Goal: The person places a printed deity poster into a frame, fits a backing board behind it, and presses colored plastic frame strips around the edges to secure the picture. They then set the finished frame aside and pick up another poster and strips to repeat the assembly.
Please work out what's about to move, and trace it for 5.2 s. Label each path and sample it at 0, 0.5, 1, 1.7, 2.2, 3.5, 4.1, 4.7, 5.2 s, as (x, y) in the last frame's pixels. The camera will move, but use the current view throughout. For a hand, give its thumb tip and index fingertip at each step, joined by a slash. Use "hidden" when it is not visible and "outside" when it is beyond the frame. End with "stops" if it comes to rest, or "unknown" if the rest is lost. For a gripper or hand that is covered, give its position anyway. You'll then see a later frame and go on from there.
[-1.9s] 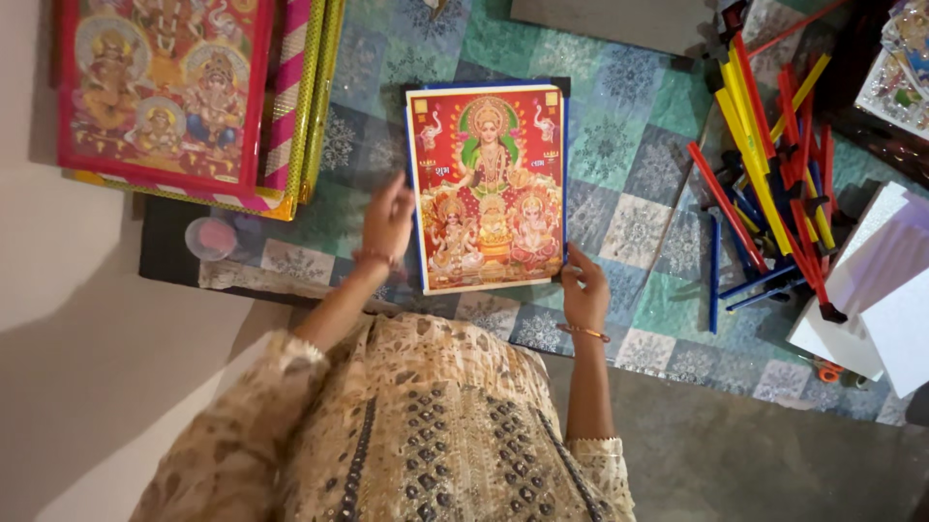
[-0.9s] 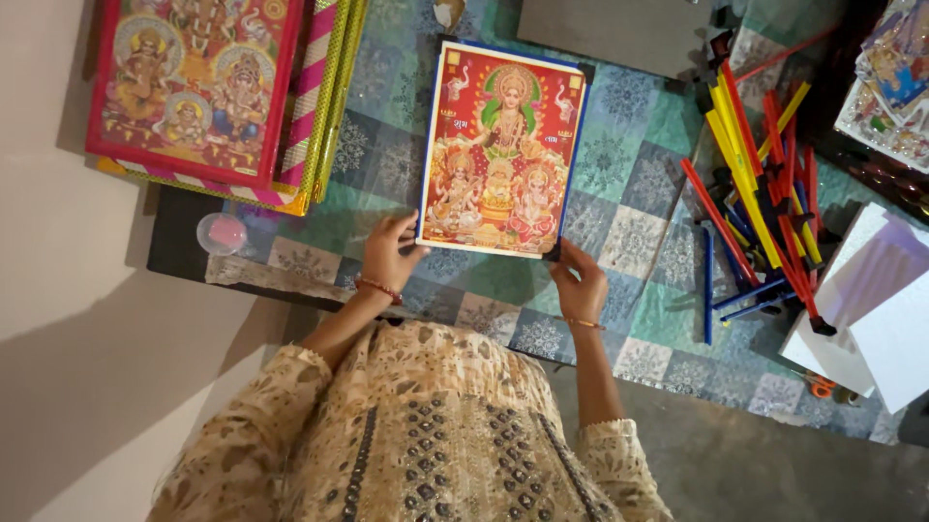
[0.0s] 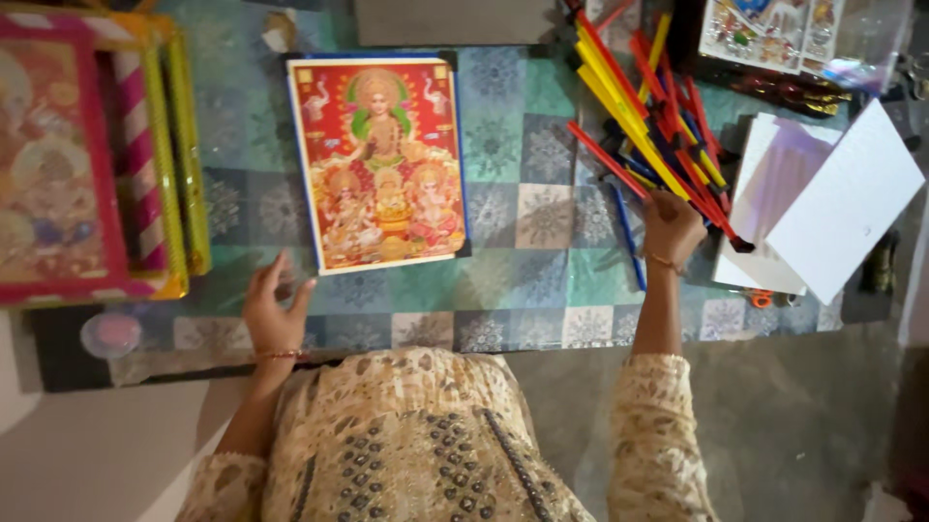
deity poster on backing board with blue frame: (379, 162) (379, 162) (379, 162) (379, 162) (379, 162) (379, 162) (379, 162) (390, 179) (384, 181)
short blue frame strip with black corner: hidden hidden (619, 222) (390, 304) (512, 297) (535, 258) stops
longer blue frame strip with black corner: (629, 239) (629, 239) (629, 239) (629, 239) (629, 239) (408, 285) (406, 278) (404, 285) (400, 291)
left hand: (315, 280)/(286, 250) (373, 269)/(360, 233) (379, 295)/(378, 271) (340, 316)/(336, 301) (321, 322)/(324, 310) (317, 305)/(314, 292) (302, 299)/(302, 288) (304, 287)/(303, 278) (297, 286)/(299, 277)
right hand: (647, 199)/(655, 191) (635, 169)/(645, 159) (652, 234)/(682, 206) (364, 332)/(343, 324) (494, 294)/(494, 284) (375, 317)/(360, 308) (449, 296)/(459, 280) (452, 253)/(454, 249) (457, 257)/(459, 252)

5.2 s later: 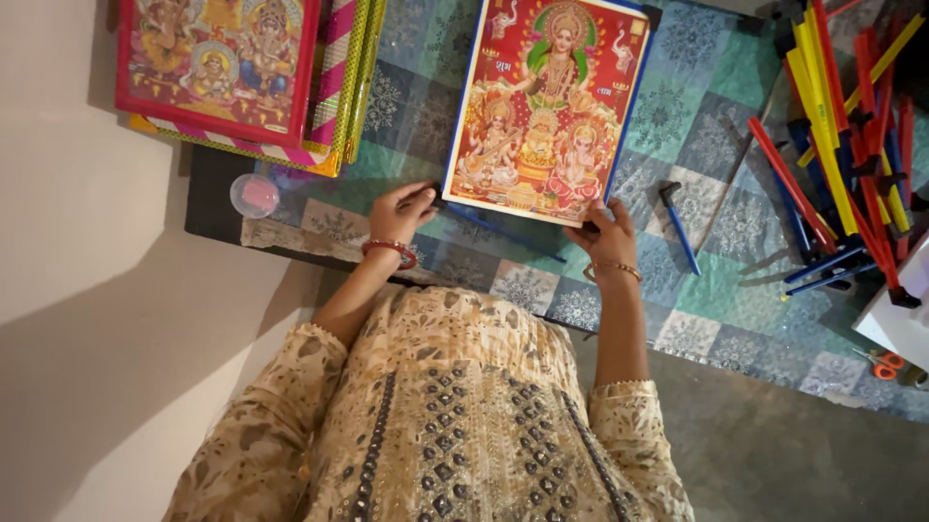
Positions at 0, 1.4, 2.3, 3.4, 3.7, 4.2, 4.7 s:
longer blue frame strip with black corner: (501, 232) (512, 231) (495, 214) (483, 202) stops
left hand: (429, 192)/(429, 184) (436, 190)/(437, 180) (426, 183)/(420, 173) (460, 181)/(415, 151) (464, 183)/(413, 149) (470, 181)/(419, 146) (475, 190)/(406, 158)
right hand: (594, 207)/(596, 203) (594, 200)/(591, 198) (582, 226)/(579, 210) (560, 219)/(571, 204) stops

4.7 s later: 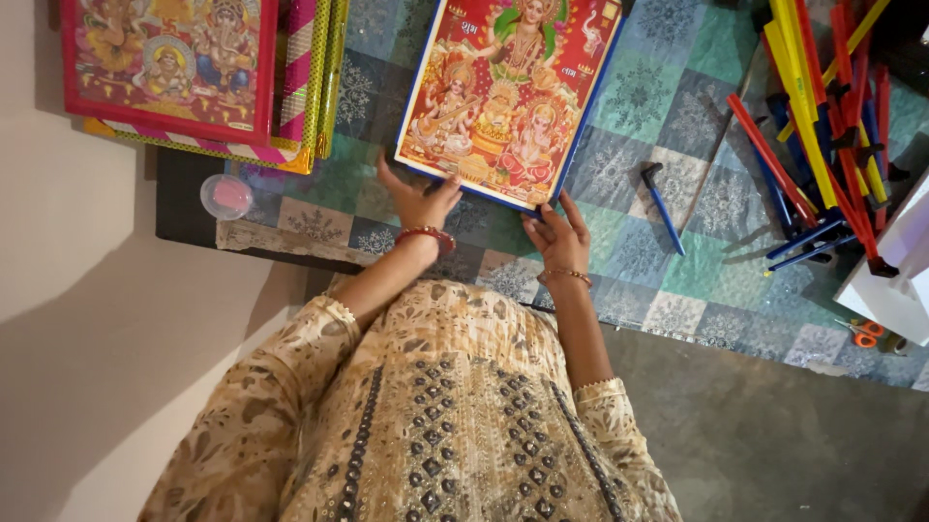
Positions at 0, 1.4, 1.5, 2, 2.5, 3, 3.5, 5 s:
longer blue frame strip with black corner: (463, 188) (462, 178) (462, 178) (461, 175) (460, 174) (460, 173) stops
left hand: (457, 183)/(384, 153) (461, 174)/(378, 143) (460, 171)/(376, 147) (463, 167)/(374, 133) (464, 165)/(373, 130) stops

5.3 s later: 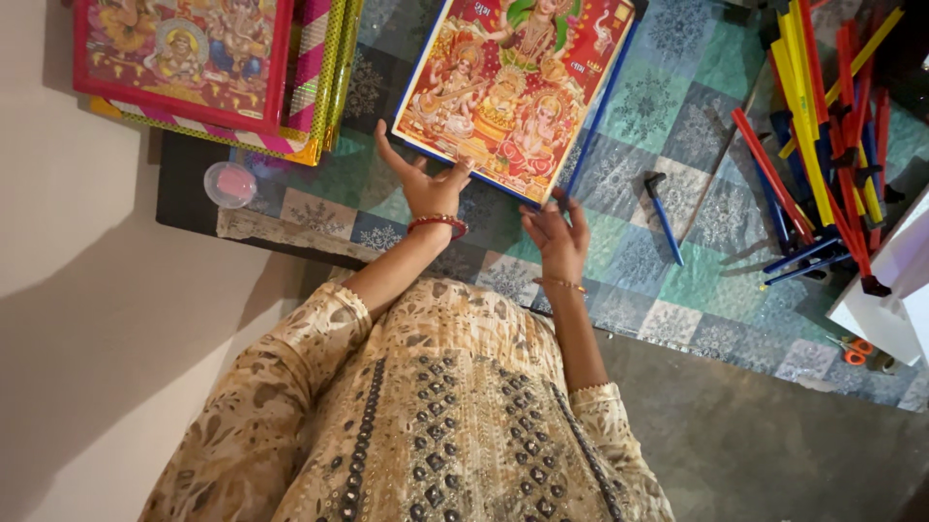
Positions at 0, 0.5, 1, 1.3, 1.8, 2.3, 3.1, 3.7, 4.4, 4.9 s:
longer blue frame strip with black corner: (463, 171) (457, 170) (458, 169) (457, 168) (456, 166) (455, 166) (456, 163) (458, 163) (476, 177) (495, 205)
left hand: (468, 160)/(381, 123) (495, 169)/(467, 160) (514, 187)/(483, 160) (512, 188)/(489, 170) (520, 188)/(486, 154) (518, 191)/(486, 157) (521, 189)/(486, 155) (510, 177)/(516, 179) (446, 151)/(427, 146) (424, 189)/(413, 174)
right hand: (552, 206)/(555, 194) (553, 205)/(539, 201) (561, 206)/(545, 196) (558, 206)/(545, 201) (553, 205)/(540, 195) (545, 207)/(535, 198) (541, 205)/(536, 194) (543, 203)/(547, 194) (558, 201)/(572, 183) (572, 208)/(583, 191)

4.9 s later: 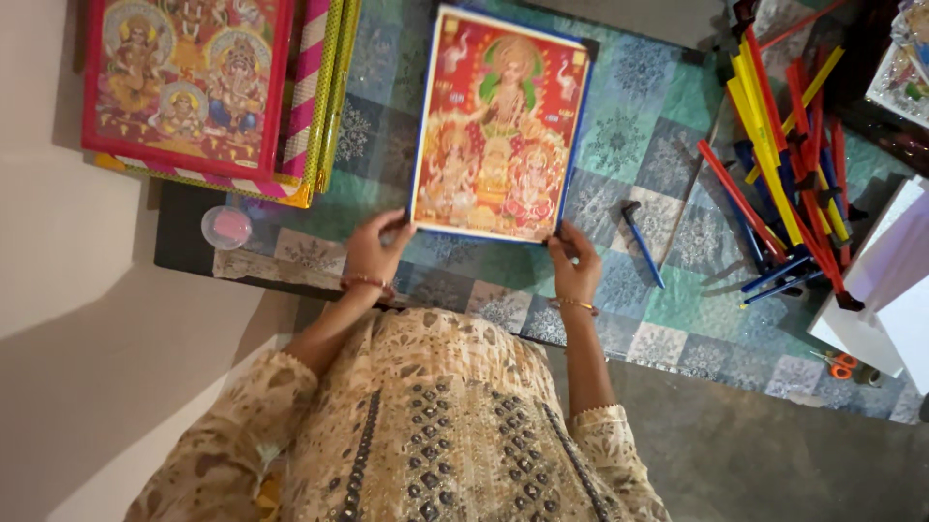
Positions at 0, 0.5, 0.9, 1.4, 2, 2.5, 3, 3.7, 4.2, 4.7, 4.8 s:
deity poster on backing board with blue frame: (499, 125) (491, 141) (491, 138) (491, 131) (495, 132) (491, 122) (549, 155) (558, 162) (547, 166) stops
longer blue frame strip with black corner: (480, 238) (483, 247) (484, 247) (483, 241) (485, 241) (484, 228) (564, 123) (567, 132) (555, 129) stops
left hand: (412, 226)/(401, 211) (414, 245)/(408, 213) (424, 257)/(410, 214) (425, 244)/(410, 206) (415, 233)/(406, 213) (412, 226)/(397, 179) (425, 113)/(412, 99) (422, 96)/(452, 107) (432, 113)/(442, 95) (442, 121)/(421, 83) (436, 128)/(416, 86)
right hand: (554, 239)/(564, 221) (554, 235)/(564, 221) (544, 253)/(560, 219) (543, 245)/(560, 219) (555, 248)/(565, 227) (579, 228)/(576, 207) (713, 151)/(682, 150) (707, 148)/(683, 150) (705, 145)/(682, 137) (652, 161)/(687, 136) (649, 158)/(682, 133)

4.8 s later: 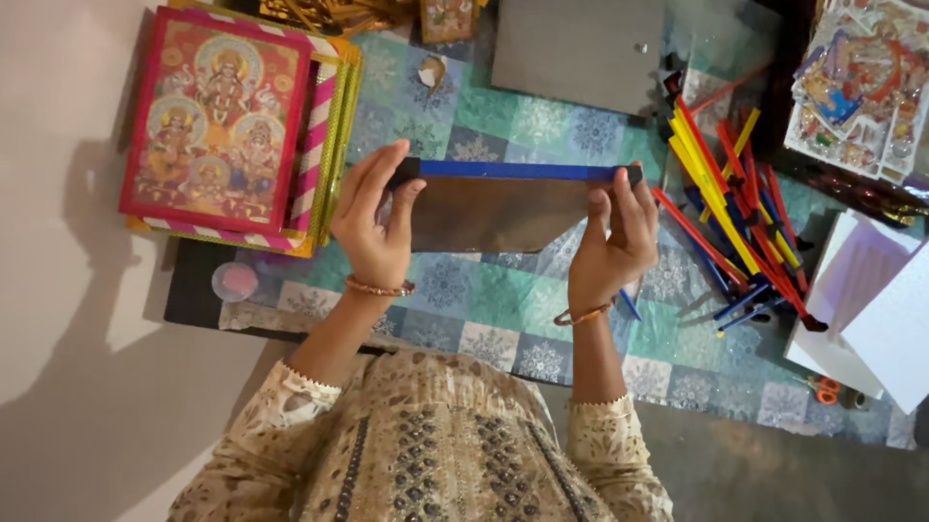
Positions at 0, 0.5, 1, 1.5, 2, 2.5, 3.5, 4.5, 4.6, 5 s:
deity poster on backing board with blue frame: (508, 207) (503, 213) (490, 202) (456, 253) (451, 240) (454, 238) (460, 243) (467, 246) stops
longer blue frame strip with black corner: (517, 171) (516, 169) (497, 135) (464, 164) (466, 168) (469, 169) (482, 175) stops
left hand: (418, 177)/(400, 144) (450, 179)/(446, 157) (450, 149)/(425, 92) (442, 166)/(420, 134) (467, 166)/(462, 166) (474, 162)/(461, 169) (478, 178)/(474, 170) (529, 185)/(521, 182) stops
right hand: (600, 196)/(622, 174) (566, 196)/(585, 173) (565, 152)/(565, 131) (501, 186)/(505, 170) (488, 181)/(490, 164) (506, 168)/(501, 168) (535, 202)/(537, 183) (545, 209)/(544, 204) stops

